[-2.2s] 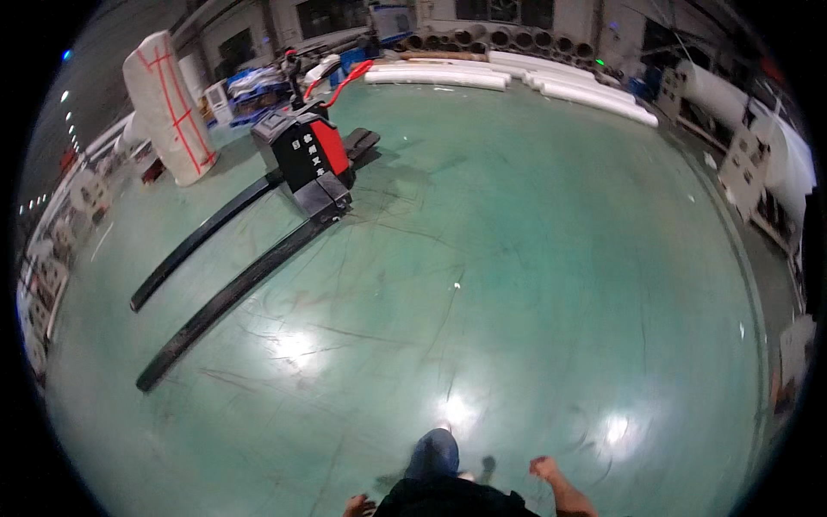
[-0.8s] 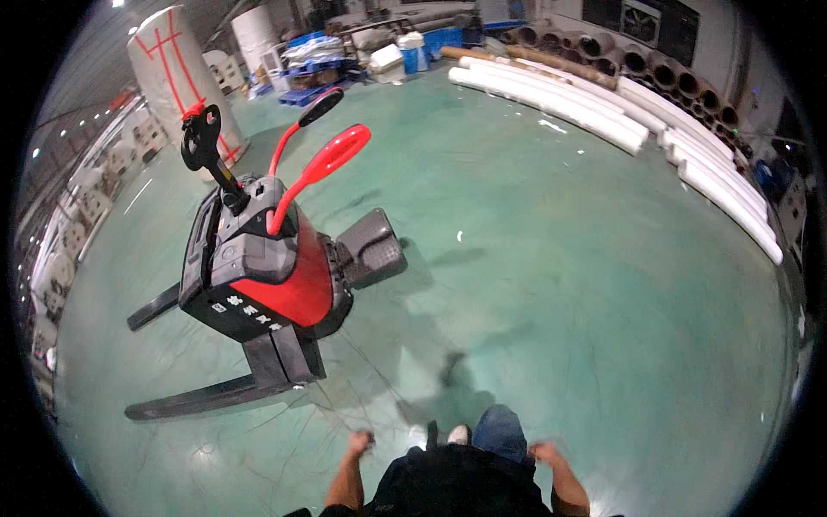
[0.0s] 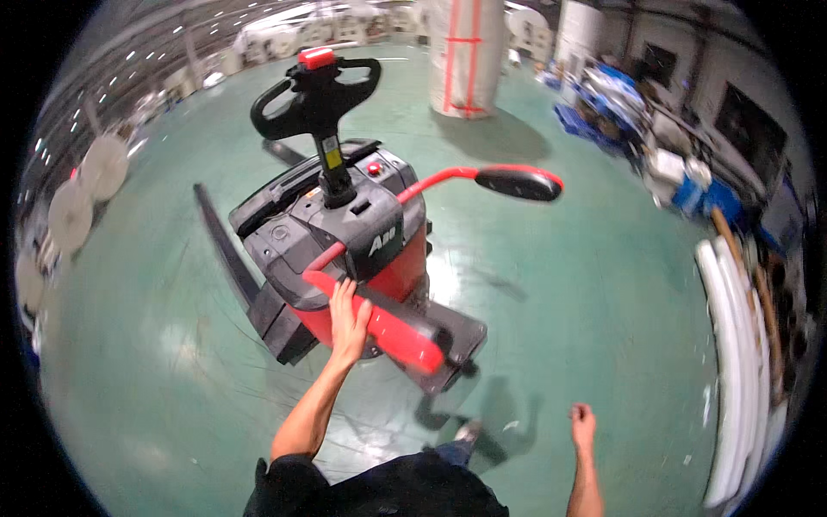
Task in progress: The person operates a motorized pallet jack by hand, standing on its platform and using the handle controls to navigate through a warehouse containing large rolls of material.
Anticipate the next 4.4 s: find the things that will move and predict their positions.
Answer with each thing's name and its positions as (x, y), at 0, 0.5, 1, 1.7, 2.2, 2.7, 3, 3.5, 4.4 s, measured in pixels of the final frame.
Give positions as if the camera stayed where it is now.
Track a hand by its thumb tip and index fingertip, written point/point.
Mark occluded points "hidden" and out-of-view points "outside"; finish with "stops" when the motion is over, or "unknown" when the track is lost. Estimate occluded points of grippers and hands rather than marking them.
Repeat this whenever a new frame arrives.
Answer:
red and black motorized pallet jack: (339, 226) (339, 226) (343, 237) (338, 252) (353, 268) (348, 260) (350, 251) (343, 237) (337, 245)
left hand: (367, 304)/(352, 283) (393, 299)/(349, 301) (390, 310)/(344, 324) (385, 252)/(378, 242) (418, 249)/(415, 250) (430, 249)/(423, 248) (425, 244)/(420, 241) (421, 239)/(407, 228) (390, 255)/(381, 252)
right hand: (575, 408)/(574, 409) (438, 127)/(435, 116) (354, 62)/(364, 79) (428, 161)/(437, 173) (395, 177)/(384, 171) (396, 192)/(384, 181) (391, 174)/(383, 165) (465, 190)/(458, 191) (437, 206)/(445, 214)

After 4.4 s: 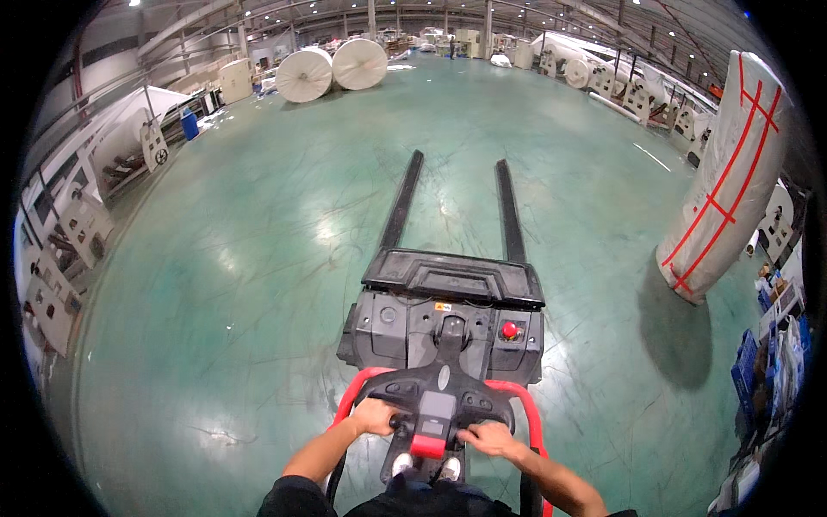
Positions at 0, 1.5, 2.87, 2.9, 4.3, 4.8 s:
left hand: (395, 428)/(397, 417) (340, 385)/(346, 374) (361, 388)/(364, 375) (361, 387)/(365, 374) (366, 394)/(366, 382) (374, 404)/(373, 392)
right hand: (459, 437)/(472, 438) (379, 427)/(403, 433) (409, 417)/(418, 426) (408, 416)/(417, 426) (416, 419)/(428, 430) (426, 424)/(439, 431)

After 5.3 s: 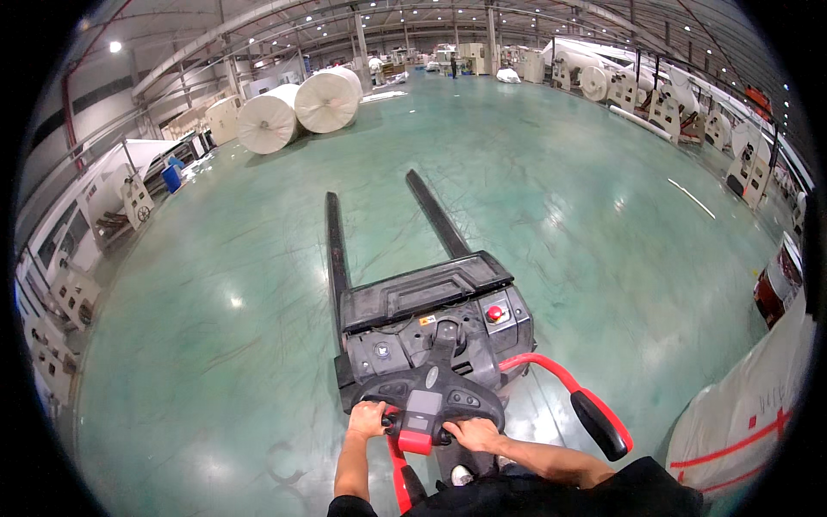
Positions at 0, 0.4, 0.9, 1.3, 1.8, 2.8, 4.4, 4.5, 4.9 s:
red and black motorized pallet jack: (437, 336) (439, 341) (443, 337) (447, 337) (459, 332) (453, 333) (466, 339) (474, 339) (468, 341)
left hand: (391, 423)/(382, 411) (421, 441)/(415, 431) (486, 429)/(476, 428) (506, 421)/(496, 421) (505, 421)/(491, 419) (436, 445)/(431, 433) (381, 413)/(380, 404) (379, 409)/(377, 402) (363, 409)/(359, 405)
right hand: (446, 427)/(454, 428) (488, 434)/(494, 420) (534, 393)/(532, 380) (535, 373)/(538, 368) (541, 377)/(530, 367) (503, 422)/(515, 426) (455, 430)/(461, 423) (457, 428)/(462, 422) (436, 426)/(441, 420)

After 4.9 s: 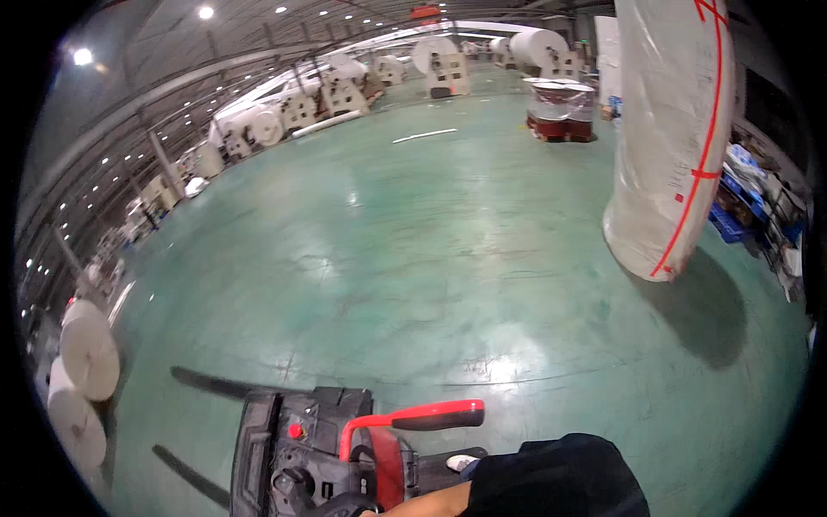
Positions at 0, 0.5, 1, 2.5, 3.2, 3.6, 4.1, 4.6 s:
red and black motorized pallet jack: (300, 472) (275, 490) outside outside outside outside outside outside

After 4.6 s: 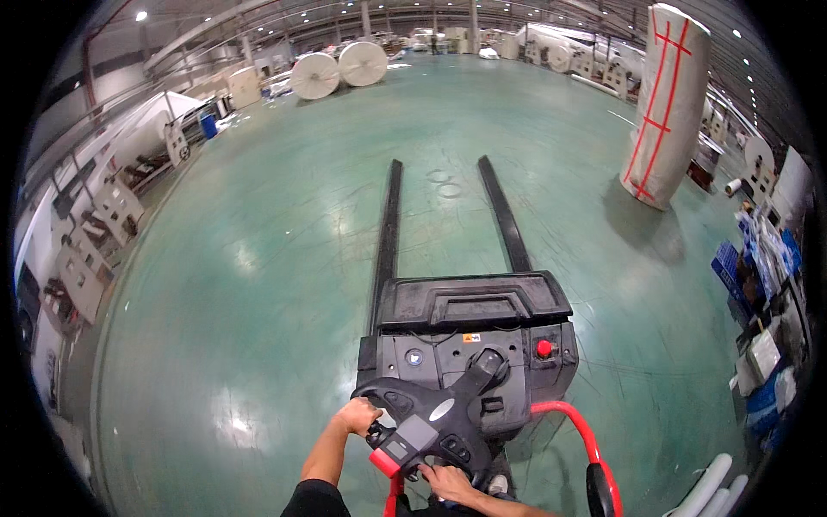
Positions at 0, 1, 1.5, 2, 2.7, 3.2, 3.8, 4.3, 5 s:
red and black motorized pallet jack: (476, 358) (463, 368) (471, 368) (486, 362) (496, 358) (497, 355) (501, 360) (508, 356) (511, 351)
left hand: (370, 428)/(375, 418) (380, 395)/(379, 393) (393, 404)/(391, 402) (412, 423)/(413, 420) (498, 444)/(492, 437) (536, 415)/(530, 414) (543, 409)/(535, 409) (543, 412)/(534, 413) (536, 412)/(526, 410)
right hand: (426, 476)/(422, 466) (421, 441)/(428, 461) (441, 445)/(450, 463) (467, 456)/(473, 461) (550, 428)/(554, 415) (565, 377)/(566, 375) (567, 367)/(564, 366) (567, 370)/(561, 369) (568, 377)/(563, 372)

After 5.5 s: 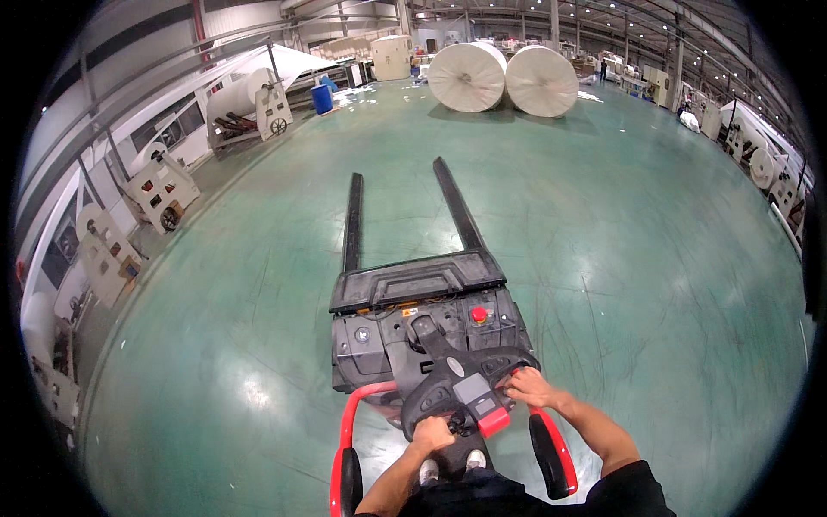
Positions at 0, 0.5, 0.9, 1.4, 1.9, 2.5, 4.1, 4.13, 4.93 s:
red and black motorized pallet jack: (421, 328) (414, 313) (401, 310) (392, 317) (393, 318) (393, 321) stops
left hand: (455, 434)/(444, 429) (409, 437)/(404, 428) (349, 414)/(353, 406) (327, 405)/(331, 397) (319, 405)/(324, 395) (314, 401)/(321, 393) (337, 429)/(343, 420) (339, 429)/(344, 420) (354, 431)/(356, 423)
right hand: (508, 396)/(506, 388) (475, 428)/(489, 413) (397, 433)/(426, 430) (359, 433)/(393, 432) (349, 434)/(383, 435) (339, 434)/(375, 439) (390, 436)/(406, 441) (394, 436)/(408, 440) (415, 431)/(428, 435)

